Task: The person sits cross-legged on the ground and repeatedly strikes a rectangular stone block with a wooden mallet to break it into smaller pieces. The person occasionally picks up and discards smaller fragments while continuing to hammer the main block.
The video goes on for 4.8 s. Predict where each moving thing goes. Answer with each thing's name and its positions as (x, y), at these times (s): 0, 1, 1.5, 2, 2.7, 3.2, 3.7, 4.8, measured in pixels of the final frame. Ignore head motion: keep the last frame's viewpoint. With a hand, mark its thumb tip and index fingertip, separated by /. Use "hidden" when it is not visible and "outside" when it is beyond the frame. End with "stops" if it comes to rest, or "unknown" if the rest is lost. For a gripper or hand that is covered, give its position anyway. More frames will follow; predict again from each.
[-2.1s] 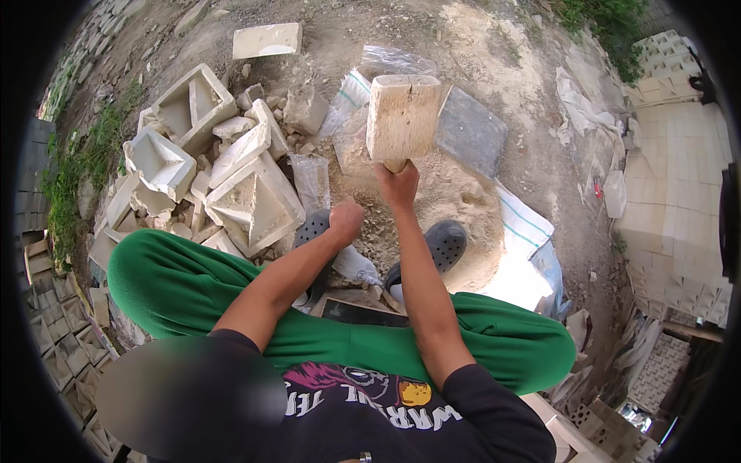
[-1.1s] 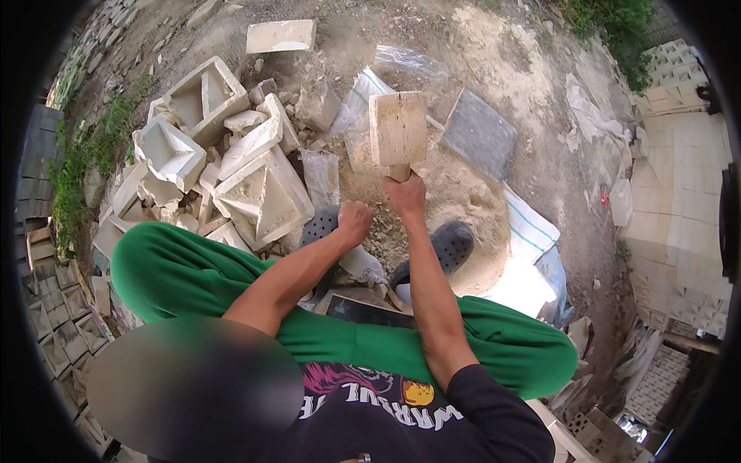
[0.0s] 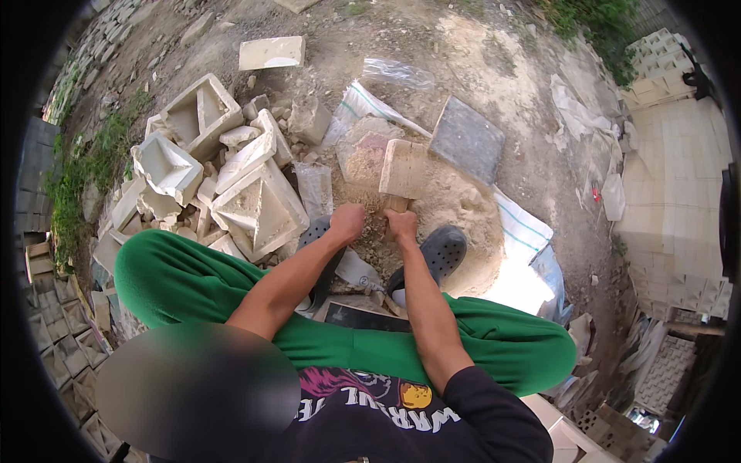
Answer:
wooden mallet: (403, 171) (378, 170) (383, 167) (395, 148) (378, 155) (381, 142) (377, 141) (417, 113)
left hand: (355, 219)/(357, 218) (337, 209)/(336, 207) (341, 205)/(340, 205) (339, 207)/(339, 208) (340, 208)/(339, 208) (341, 211)/(340, 211) (340, 210)/(339, 210) (343, 206)/(339, 202)
right hand: (386, 212)/(392, 217) (372, 212)/(382, 216) (377, 204)/(387, 206) (375, 190)/(385, 188) (369, 196)/(380, 196) (366, 186)/(378, 184) (366, 186)/(379, 183) (391, 167)/(400, 168)

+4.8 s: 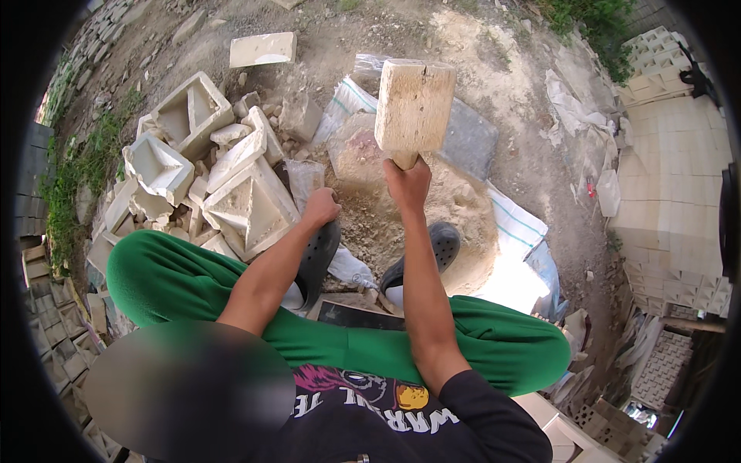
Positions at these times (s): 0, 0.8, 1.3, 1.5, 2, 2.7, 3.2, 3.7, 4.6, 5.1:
wooden mallet: (413, 109) (383, 140) (373, 148) (384, 159) (385, 160) (404, 159) (414, 149) (370, 164) (387, 137) (373, 153)
left hand: (338, 203)/(334, 199) (350, 224)/(351, 224) (363, 236)/(367, 227) (366, 247)/(373, 234) (364, 256)/(369, 249) (366, 242)/(368, 238) (354, 171)/(351, 162) (363, 246)/(364, 240) (368, 263)/(368, 260) (370, 263)/(369, 260)
right hand: (387, 164)/(396, 165) (373, 187)/(382, 185) (369, 194)/(379, 191) (373, 204)/(378, 210) (380, 207)/(384, 216) (384, 203)/(386, 208) (394, 194)/(395, 198) (368, 206)/(380, 206) (376, 185)/(381, 189) (370, 198)/(376, 205)

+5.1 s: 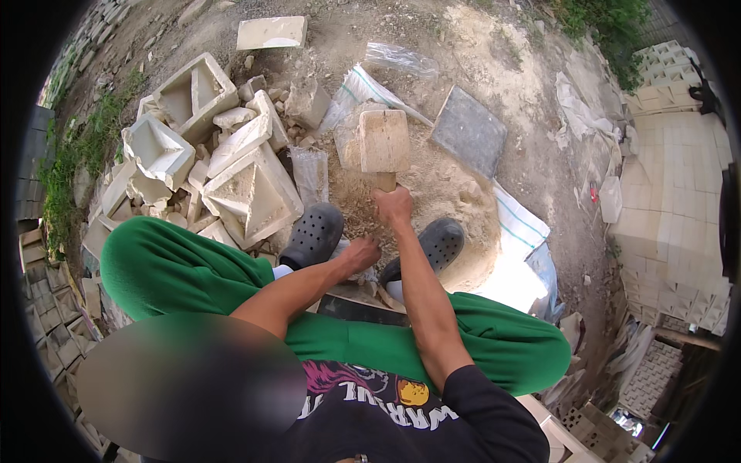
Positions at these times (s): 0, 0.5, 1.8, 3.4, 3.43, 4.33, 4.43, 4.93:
wooden mallet: (383, 145) (368, 161) (434, 149) (399, 106) (399, 114) (374, 153) (383, 173) (431, 148)
left hand: (372, 256)/(371, 253) (375, 258)/(373, 257) (378, 237)/(375, 228) (336, 188)/(332, 188) (336, 189)/(332, 189) (337, 183)/(333, 183) (337, 182)/(333, 178) (365, 176)/(365, 147)
right hand: (377, 190)/(383, 197) (372, 205)/(386, 204) (406, 174)/(406, 181) (374, 154)/(379, 154) (373, 154)/(379, 154) (362, 191)/(366, 197) (365, 207)/(370, 214) (404, 180)/(405, 186)

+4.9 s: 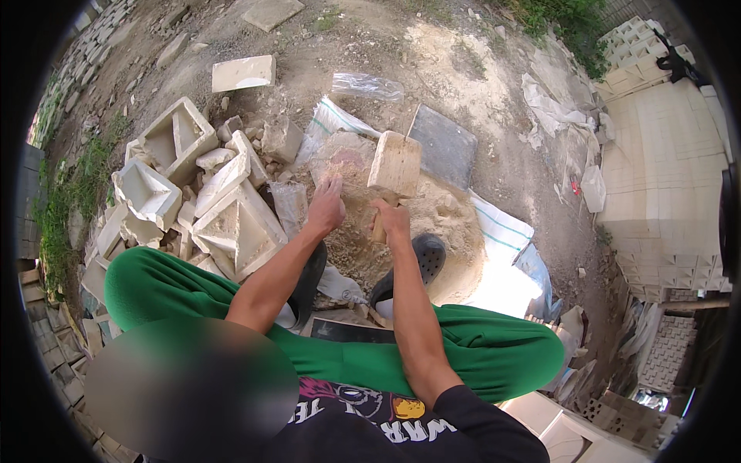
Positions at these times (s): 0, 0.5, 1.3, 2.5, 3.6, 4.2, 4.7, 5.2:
wooden mallet: (395, 167) (377, 162) (361, 184) (374, 139) (439, 188) (401, 209) (418, 200) (417, 202)
left hand: (339, 203)/(334, 175) (310, 210)/(298, 188) (312, 212)/(302, 190) (309, 212)/(302, 191) (365, 211)/(347, 187) (309, 154)/(273, 139) (355, 180)/(336, 156) (364, 184)/(350, 160)
right hand: (374, 201)/(376, 207) (350, 195)/(354, 197) (352, 219)/(360, 224) (354, 187)/(358, 193) (409, 226)/(411, 236) (379, 238)/(380, 245) (401, 220)/(397, 229) (402, 222)/(398, 231)

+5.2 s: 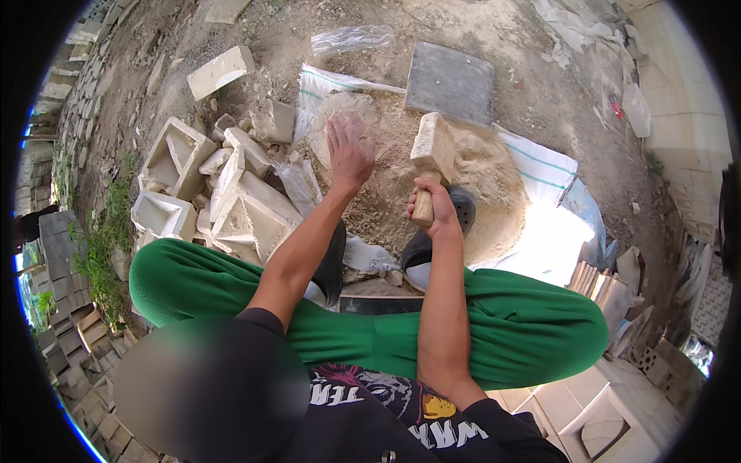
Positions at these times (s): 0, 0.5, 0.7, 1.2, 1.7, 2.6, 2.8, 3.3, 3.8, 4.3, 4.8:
wooden mallet: (432, 152) (452, 155) (454, 156) (449, 156) (424, 150) (338, 142) (315, 158) (321, 160) (399, 153) (400, 159) (377, 115)
small whitish stone chunk: (215, 160) (215, 160) (215, 160) (215, 160) (215, 160) (225, 156) (229, 156) (219, 154) (333, 123) (347, 140) (334, 145)
left hand: (373, 142)/(351, 120) (384, 160)/(357, 138) (412, 177)/(394, 147) (357, 179)/(334, 174) (350, 173)/(347, 171) (213, 159)/(207, 176) (221, 157)/(216, 172) (215, 157)/(208, 156) (321, 126)/(311, 125) (345, 154)/(333, 128) (318, 154)/(309, 146)
right hand: (418, 178)/(417, 188) (440, 170)/(436, 180) (443, 172)/(438, 181) (434, 171)/(432, 179) (407, 171)/(407, 180) (341, 189)/(351, 196) (327, 203)/(339, 208) (330, 206)/(343, 208) (382, 189)/(388, 195) (379, 197)/(388, 201) (349, 162)/(356, 163)

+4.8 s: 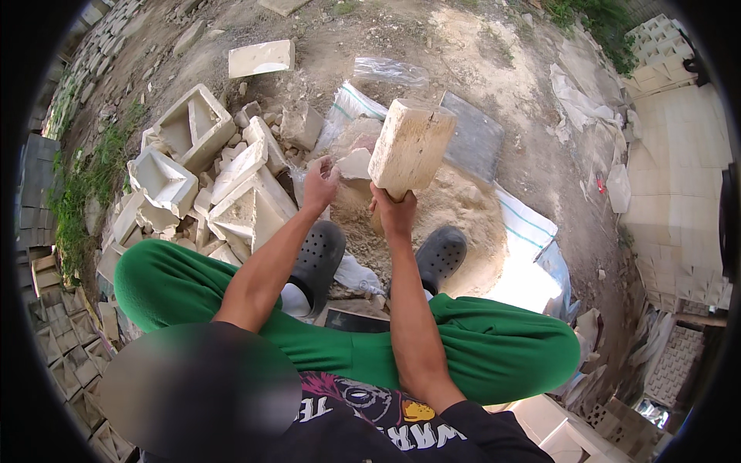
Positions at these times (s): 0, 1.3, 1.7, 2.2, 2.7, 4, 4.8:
wooden mallet: (410, 149) (409, 196) (407, 177) (373, 167) (412, 142) (397, 150) (397, 156)
small whitish stone chunk: (353, 164) (363, 176) (354, 155) (345, 159) (355, 160) (343, 163) (345, 163)
left hand: (338, 168)/(330, 158) (357, 179)/(349, 180) (343, 164)/(339, 161) (340, 169)/(337, 166) (345, 168)/(339, 154) (337, 171)/(331, 165) (337, 173)/(332, 166)
right hand: (374, 184)/(378, 187) (386, 226)/(388, 231) (385, 212)/(387, 218) (361, 203)/(364, 209) (379, 179)/(382, 182) (374, 190)/(381, 192) (370, 192)/(380, 191)

